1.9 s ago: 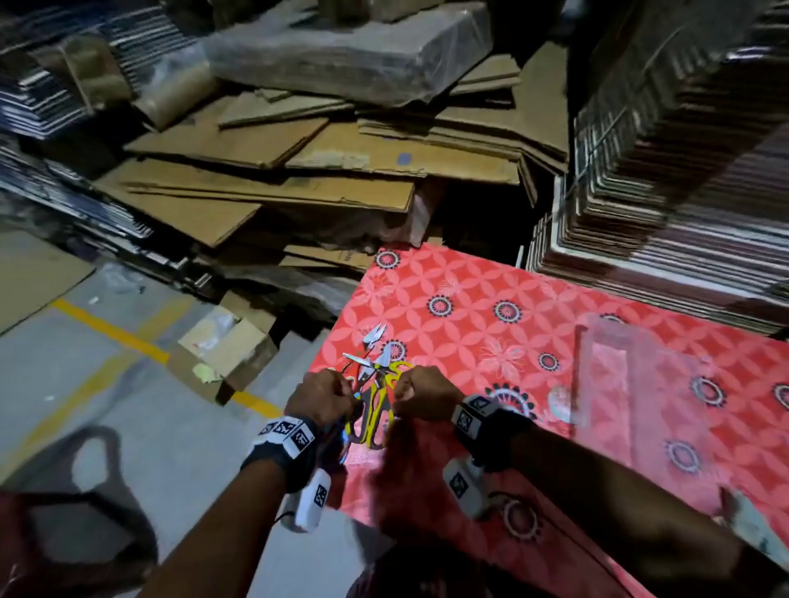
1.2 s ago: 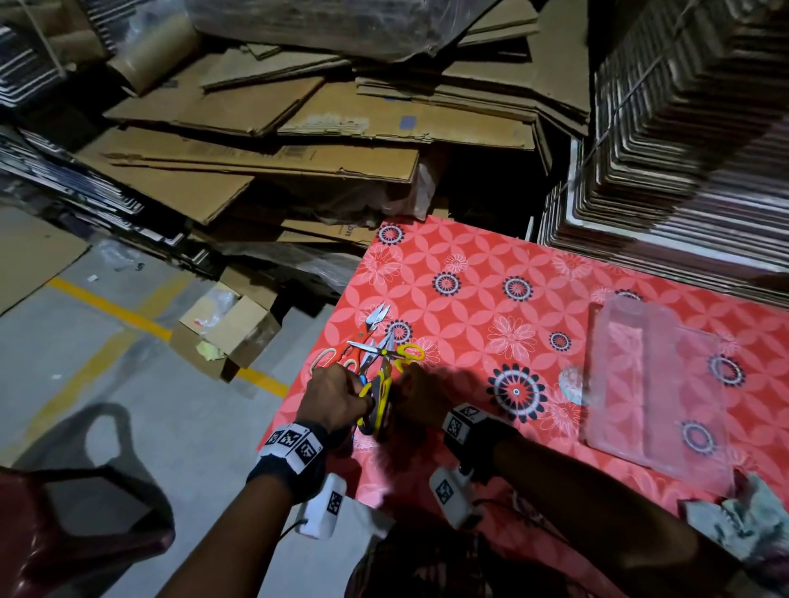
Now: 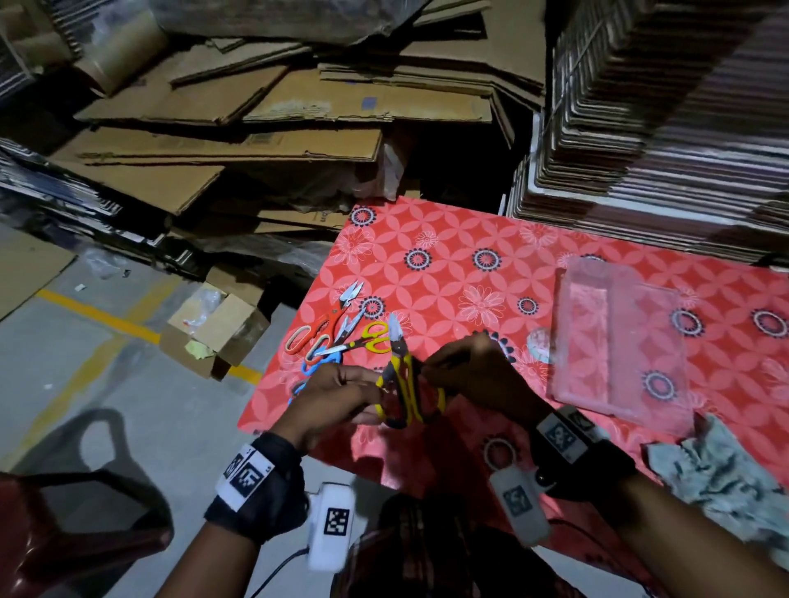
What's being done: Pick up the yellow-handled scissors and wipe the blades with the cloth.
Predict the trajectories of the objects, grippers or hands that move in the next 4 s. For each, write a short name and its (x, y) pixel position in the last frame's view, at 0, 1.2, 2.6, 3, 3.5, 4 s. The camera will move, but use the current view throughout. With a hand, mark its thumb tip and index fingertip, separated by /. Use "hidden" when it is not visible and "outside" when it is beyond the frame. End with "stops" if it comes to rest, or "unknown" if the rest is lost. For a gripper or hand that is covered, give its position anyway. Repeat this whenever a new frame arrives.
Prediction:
large yellow and grey scissors: (402, 376) (492, 344) (486, 512) (504, 507) (539, 460) (527, 441)
left hand: (375, 396)/(388, 390) (481, 357)/(494, 341) (476, 543)/(500, 531) (481, 514)/(504, 520) (449, 461)/(473, 415) (537, 447)/(551, 455)
right hand: (428, 374)/(428, 372) (512, 351)/(514, 355) (512, 521)/(518, 502) (526, 516)/(516, 522) (558, 496)/(556, 496) (541, 465)/(539, 462)

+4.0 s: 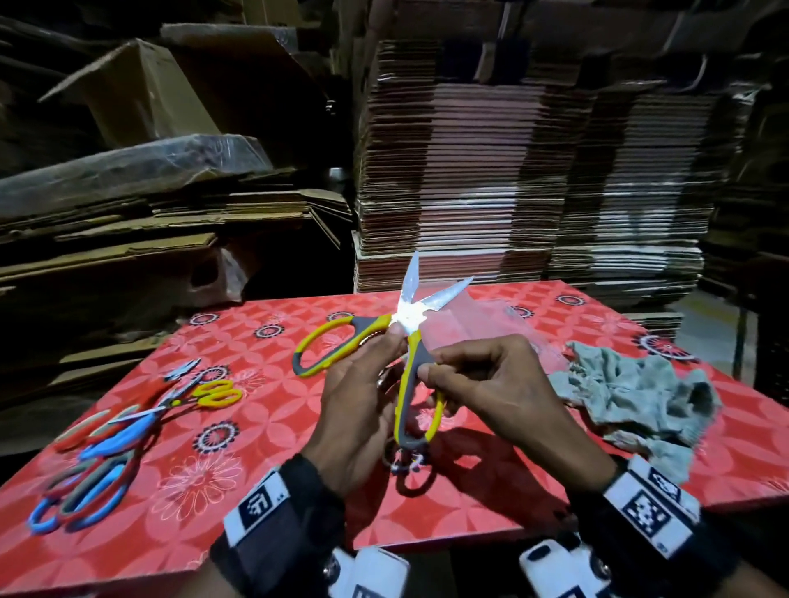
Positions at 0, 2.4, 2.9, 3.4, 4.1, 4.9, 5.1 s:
large yellow and grey scissors: (397, 345) hidden hidden (288, 314) (307, 381) (330, 390) (333, 399)
pale green cloth: (639, 397) (478, 379) (451, 353) (439, 398) (430, 454) (422, 477) (422, 484)
right hand: (425, 371)/(423, 370) (413, 371)/(414, 357) (388, 335)/(390, 331) (386, 324)/(384, 333) (440, 330)/(440, 310) (460, 364)/(420, 350) (421, 374)/(425, 354)

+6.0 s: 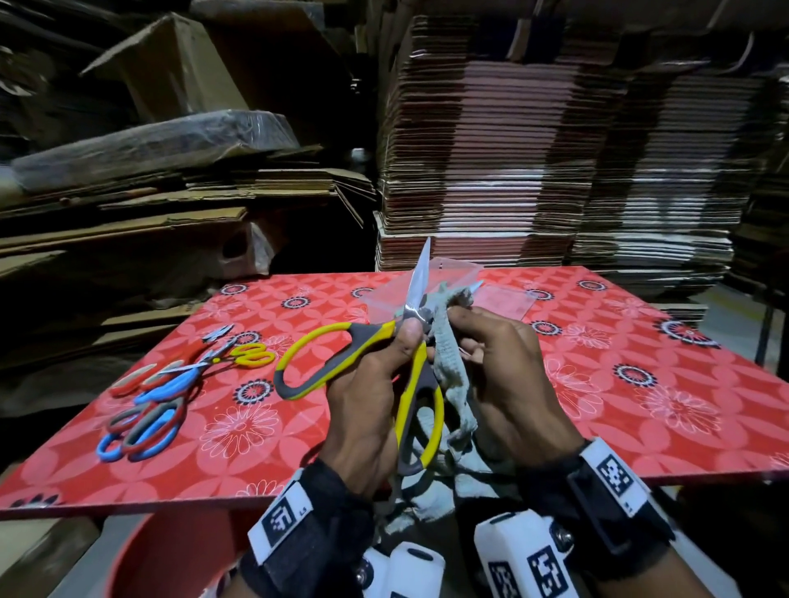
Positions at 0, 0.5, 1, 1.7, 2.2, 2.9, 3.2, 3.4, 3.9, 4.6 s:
large yellow and grey scissors: (394, 348) (389, 348) (386, 365) (378, 370) (392, 390) (406, 378) (407, 373) (408, 372) (415, 367) (412, 355)
pale green cloth: (454, 407) (446, 406) (457, 410) (464, 406) (457, 420) (471, 415) (476, 408) (481, 403) (490, 402) (492, 380)
left hand: (429, 326)/(438, 330) (417, 328)/(428, 337) (421, 342)/(431, 354) (402, 348)/(416, 354) (420, 364)/(430, 363) (431, 353)/(449, 367) (434, 347)/(451, 362) (434, 346)/(449, 357) (449, 342)/(461, 356) (447, 329)/(456, 347)
right hand: (439, 315)/(428, 322) (441, 313)/(425, 320) (448, 323)/(430, 329) (467, 320)/(443, 325) (430, 351)/(417, 353) (456, 323)/(440, 340) (463, 316)/(443, 331) (473, 317)/(446, 329) (482, 305)/(460, 327) (491, 286)/(472, 292)

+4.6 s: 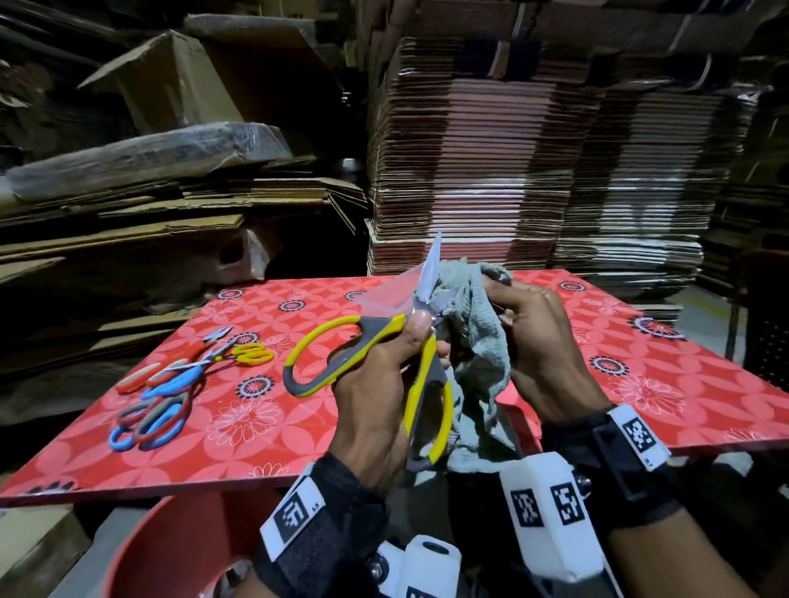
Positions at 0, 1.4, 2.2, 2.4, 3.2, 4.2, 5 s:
large yellow and grey scissors: (404, 340) (387, 342) (356, 341) (362, 339) (355, 345) (372, 352) (375, 352)
pale green cloth: (476, 364) (453, 380) (480, 372) (462, 369) (445, 380) (445, 381) (445, 404)
left hand: (435, 316)/(443, 332) (413, 318)/(423, 327) (381, 316)/(393, 325) (384, 314)/(392, 313) (385, 316)/(395, 329) (393, 323)/(402, 338) (400, 324)/(412, 335)
right hand: (474, 281)/(457, 286) (427, 297)/(413, 304) (484, 270)/(498, 277) (463, 271)/(475, 269) (425, 291)/(440, 253) (433, 293)/(434, 279) (419, 315)/(419, 296)

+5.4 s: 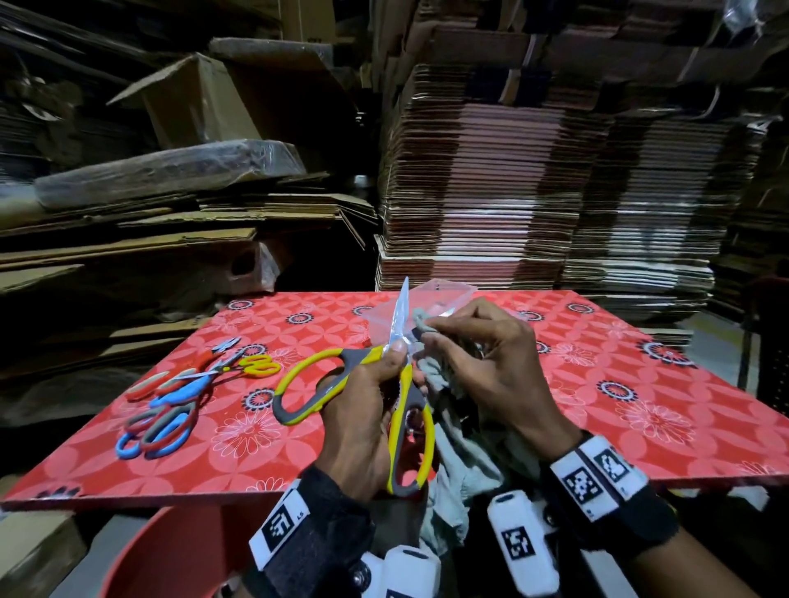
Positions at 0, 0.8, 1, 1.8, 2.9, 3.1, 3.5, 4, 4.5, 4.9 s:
large yellow and grey scissors: (383, 372) (378, 374) (381, 377) (369, 369) (384, 383) (389, 383) (382, 383) (379, 387) (392, 321) (390, 265)
pale green cloth: (454, 432) (457, 450) (463, 434) (457, 440) (465, 433) (466, 452) (473, 431) (478, 442) (458, 401) (447, 336)
left hand: (407, 344)/(419, 355) (408, 348)/(413, 361) (400, 353)/(409, 373) (396, 343)/(409, 356) (405, 357)/(416, 382) (415, 357)/(425, 378) (403, 357)/(417, 381) (408, 360)/(420, 383) (418, 301)/(426, 308) (407, 247)/(411, 257)
right hand: (429, 337)/(428, 319) (420, 354)/(418, 334) (443, 325)/(446, 300) (427, 332)/(434, 317) (452, 323)/(451, 315) (431, 344)/(430, 334) (468, 315)/(457, 306) (452, 338)/(453, 304) (450, 279)/(442, 269) (434, 239)/(434, 228)

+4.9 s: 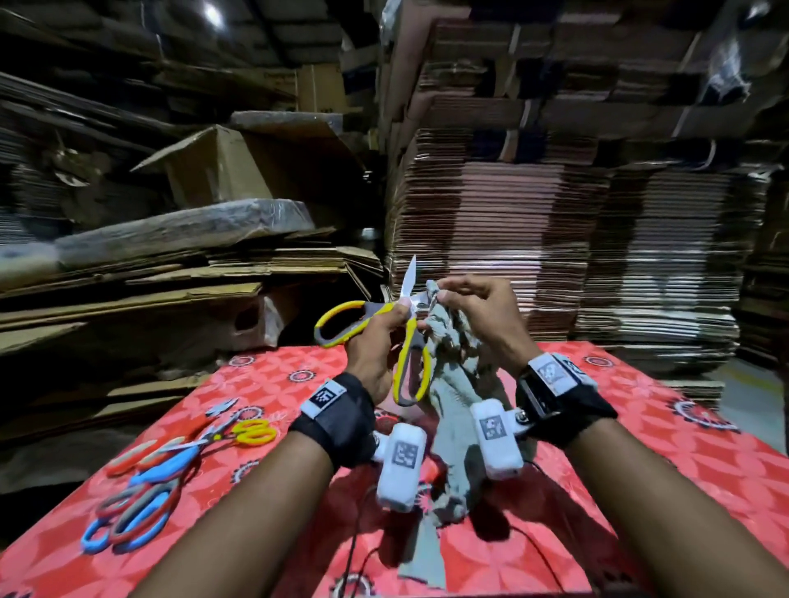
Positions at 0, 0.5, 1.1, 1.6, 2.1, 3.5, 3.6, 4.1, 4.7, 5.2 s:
large yellow and grey scissors: (393, 323) (398, 330) (370, 332) (362, 332) stops
pale green cloth: (456, 401) (463, 380) (439, 381) (436, 388) (428, 386) (430, 389) (429, 388) (436, 379) (438, 380) (442, 378)
left hand: (411, 305)/(415, 314) (414, 315)/(421, 321) (382, 312)/(390, 324) (372, 313)/(378, 321) stops
right hand: (439, 296)/(438, 285) (436, 302)/(431, 291) (405, 302)/(395, 296) (393, 301)/(393, 294) (382, 311)/(382, 305) (386, 322)/(386, 316) (386, 317)/(386, 311) (403, 299)/(403, 296) (401, 304)/(403, 301) (413, 294)/(413, 292)

